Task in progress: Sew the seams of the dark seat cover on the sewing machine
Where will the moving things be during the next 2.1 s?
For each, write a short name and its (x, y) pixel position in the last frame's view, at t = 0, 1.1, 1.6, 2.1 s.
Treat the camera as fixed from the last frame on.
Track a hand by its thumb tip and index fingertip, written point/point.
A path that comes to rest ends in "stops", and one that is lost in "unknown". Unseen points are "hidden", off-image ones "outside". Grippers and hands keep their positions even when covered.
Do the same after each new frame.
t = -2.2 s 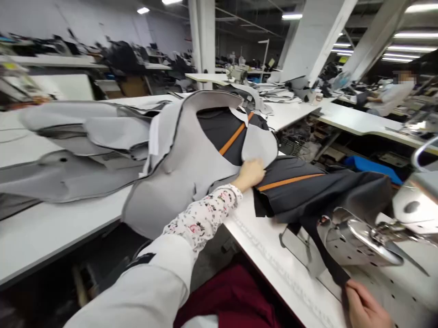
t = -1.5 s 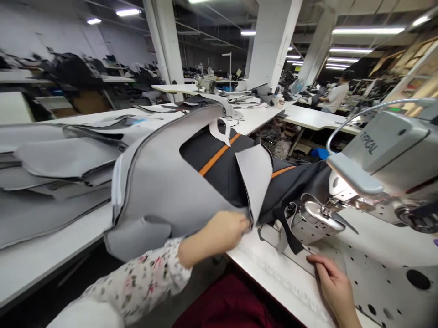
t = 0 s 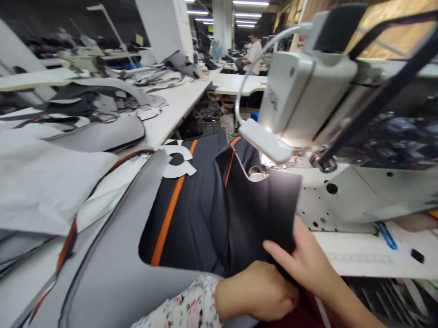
dark seat cover with orange stripe and grey backing: (188, 228) (205, 218) stops
left hand: (289, 305)/(292, 314) (266, 200)/(270, 190) (269, 198)/(271, 188) (274, 201)/(275, 189)
right hand: (270, 238)/(270, 205) (290, 226)/(286, 228) (291, 218)/(287, 226) (290, 206)/(284, 213)

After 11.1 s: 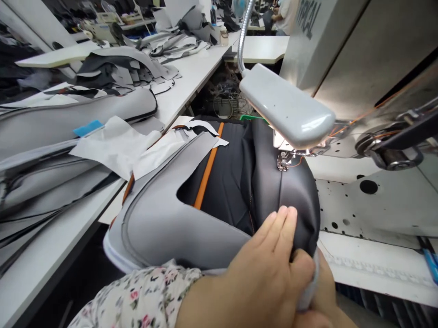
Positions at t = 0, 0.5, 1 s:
dark seat cover with orange stripe and grey backing: (219, 202) (221, 190) (222, 182)
left hand: (323, 298)/(299, 262) (315, 273)/(309, 238) (310, 234)/(306, 211)
right hand: (299, 237)/(286, 242) (302, 212)/(293, 221) (297, 187)/(290, 186)

